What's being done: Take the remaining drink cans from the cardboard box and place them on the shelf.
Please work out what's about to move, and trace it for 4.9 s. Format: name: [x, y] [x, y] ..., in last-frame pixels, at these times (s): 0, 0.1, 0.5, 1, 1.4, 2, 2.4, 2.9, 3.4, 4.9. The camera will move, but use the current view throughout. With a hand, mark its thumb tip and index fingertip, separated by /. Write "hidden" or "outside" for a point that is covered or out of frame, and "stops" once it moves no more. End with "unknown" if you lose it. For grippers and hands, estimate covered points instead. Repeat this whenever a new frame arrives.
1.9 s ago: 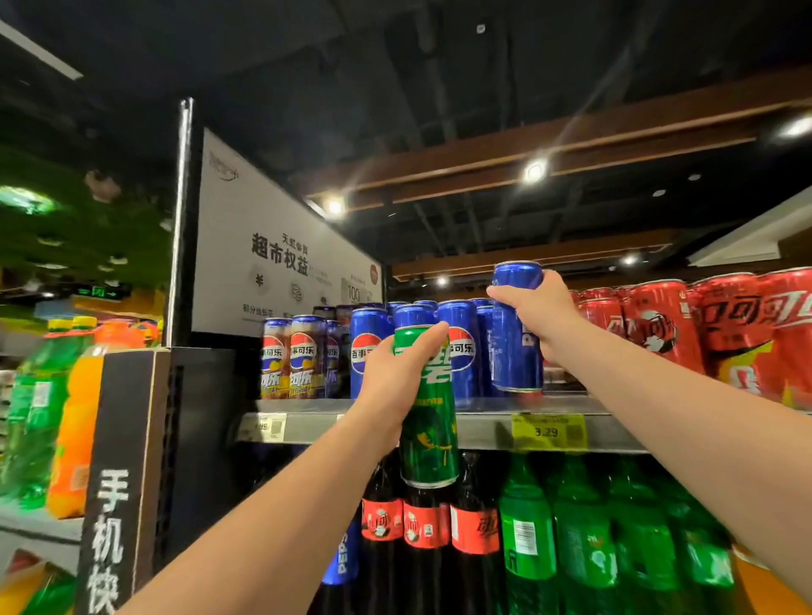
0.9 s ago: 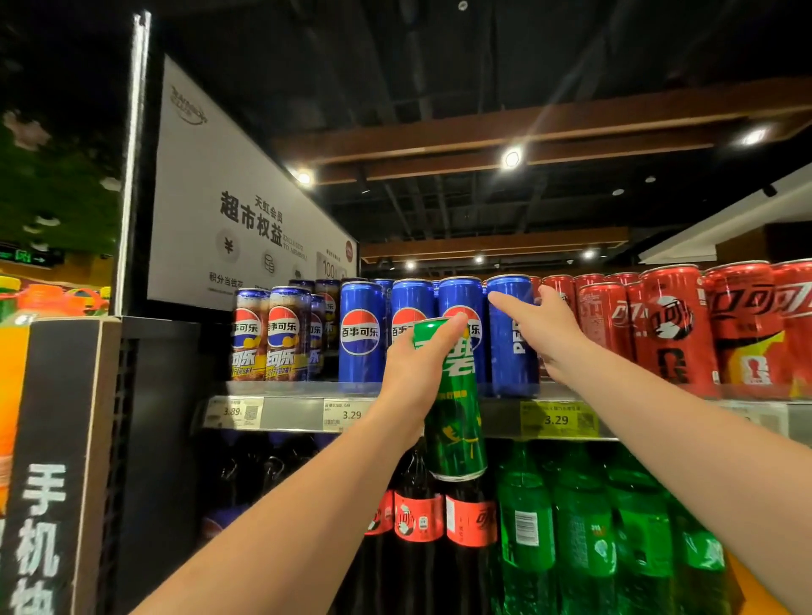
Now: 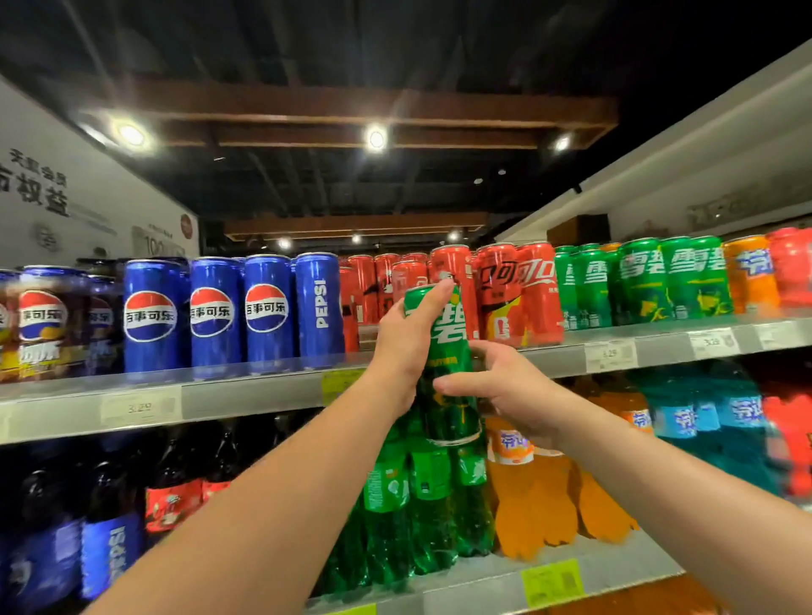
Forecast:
green Sprite can: [444, 365] [491, 361] [654, 351] [665, 321] [632, 288] [627, 272] [611, 276] [610, 285] [614, 286] [653, 283]
left hand: [453, 285]/[450, 298] [491, 278]/[488, 295] [618, 284]/[616, 293] [663, 290]/[639, 286] [631, 260]/[600, 262] [591, 243]/[596, 255] [597, 242]/[603, 266] [584, 249]/[598, 278] [586, 249]/[598, 275] [633, 345]/[608, 346]
right hand: [432, 386]/[432, 358] [476, 382]/[473, 353] [629, 369]/[613, 348] [636, 336]/[630, 320] [607, 302]/[622, 289] [604, 279]/[603, 272] [585, 286]/[588, 279] [589, 297]/[607, 286] [594, 301]/[624, 285] [668, 355]/[685, 358]

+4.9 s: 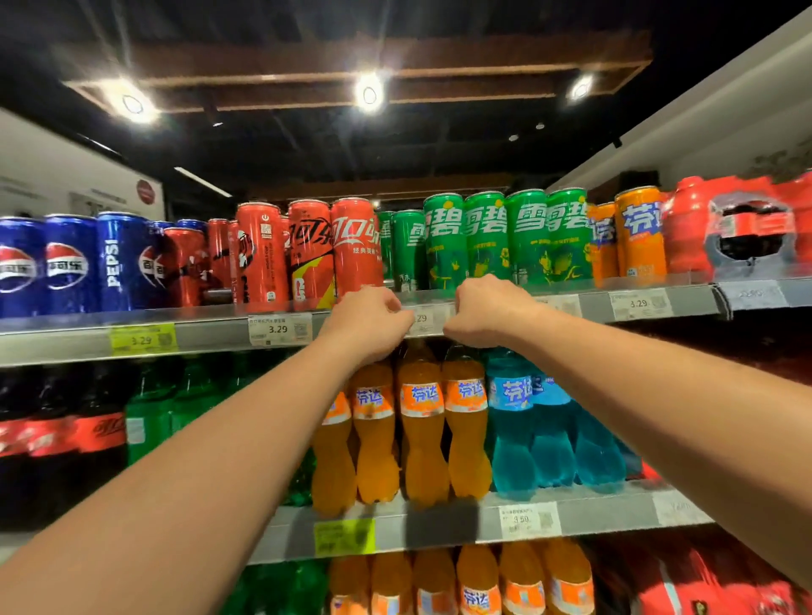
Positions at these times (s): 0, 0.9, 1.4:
left hand: [411, 309]/[402, 310] outside outside
right hand: [455, 320]/[467, 324] outside outside

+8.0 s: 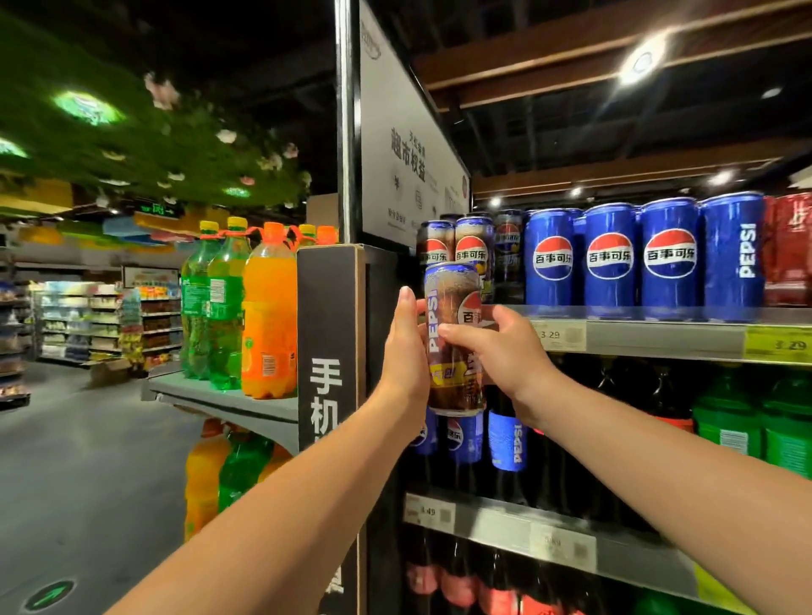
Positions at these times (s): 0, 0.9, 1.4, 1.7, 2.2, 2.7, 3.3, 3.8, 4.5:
brown and yellow Pepsi can: [454, 339] [487, 240] [496, 244] [504, 250] [509, 249] [512, 246] [510, 258] [516, 257] [500, 260]
left hand: [403, 284]/[443, 294] [416, 241]/[444, 252] [447, 234]/[484, 249] [451, 234]/[493, 253] [461, 235]/[496, 264] [460, 243]/[500, 280] [464, 245]/[494, 285] [473, 245]/[497, 287] [456, 241]/[494, 270]
right hand: [434, 326]/[448, 314] [467, 230]/[491, 223] [473, 236]/[506, 221] [481, 241]/[513, 229] [485, 240]/[518, 233] [490, 244]/[523, 240] [491, 255]/[520, 256] [500, 253]/[526, 254] [531, 232]/[519, 263]

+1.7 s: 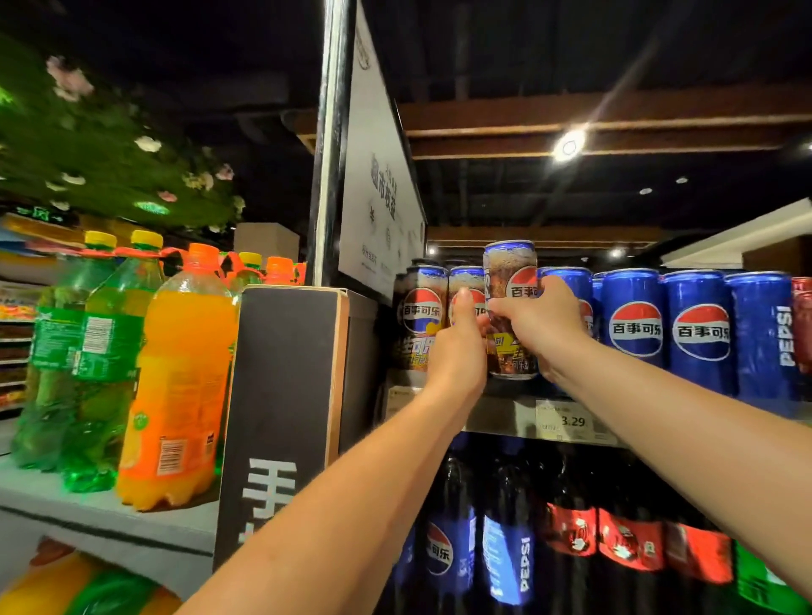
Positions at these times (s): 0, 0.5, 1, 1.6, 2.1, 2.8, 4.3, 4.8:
brown and yellow Pepsi can: [511, 309] [516, 308] [516, 304] [514, 318] [521, 318] [517, 323] stops
left hand: [459, 285]/[502, 312] [474, 288]/[511, 327] [470, 297]/[516, 348] [473, 300]/[508, 354] [484, 301]/[512, 357] [465, 295]/[508, 335] [489, 512]/[473, 518] outside
right hand: [487, 295]/[521, 285] [489, 294]/[525, 289] [491, 300]/[528, 298] [493, 313]/[526, 317] [504, 312]/[531, 315] [558, 292]/[537, 328] [550, 506]/[574, 513] outside

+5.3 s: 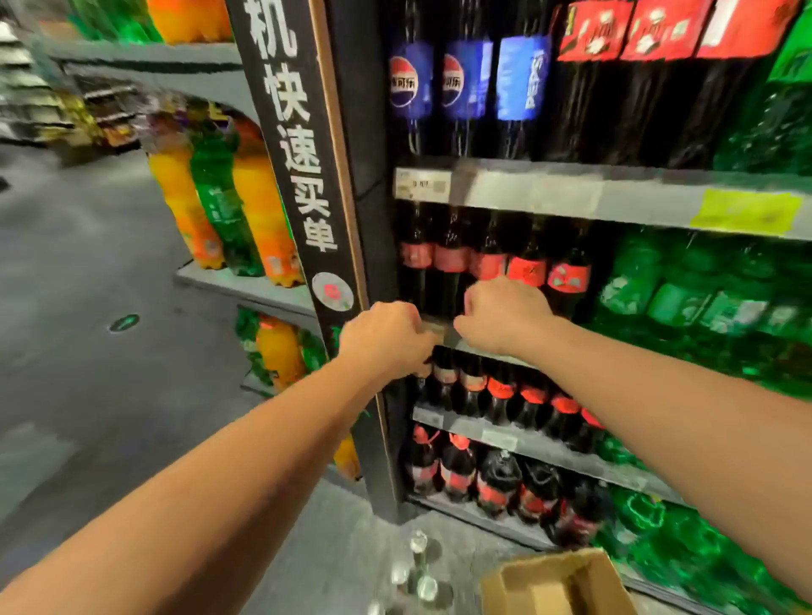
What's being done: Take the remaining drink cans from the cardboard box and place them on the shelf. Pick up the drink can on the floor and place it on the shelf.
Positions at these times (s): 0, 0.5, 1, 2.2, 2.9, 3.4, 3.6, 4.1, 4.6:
red Coca-Cola can: [377, 610] [377, 610] hidden outside [367, 591] [341, 526] [316, 497] [228, 420] [164, 306]
red and yellow Coca-Cola can: [428, 592] [428, 592] [428, 592] [427, 595] [414, 562] [399, 503] [387, 475] [357, 380] [465, 270]
left hand: [432, 329]/[420, 322] [391, 487]/[383, 488] [380, 566]/[378, 560] outside/[376, 600] [370, 600]/[357, 571] [355, 538]/[336, 512] [336, 510]/[310, 465] [281, 400]/[265, 352] [327, 226]/[315, 166]
right hand: [459, 315]/[470, 314] [421, 474]/[431, 476] [420, 550]/[424, 551] [423, 608]/[425, 578] [414, 572]/[418, 547] [386, 519]/[401, 480] [378, 488]/[404, 449] [334, 375]/[375, 329] [439, 206]/[457, 178]

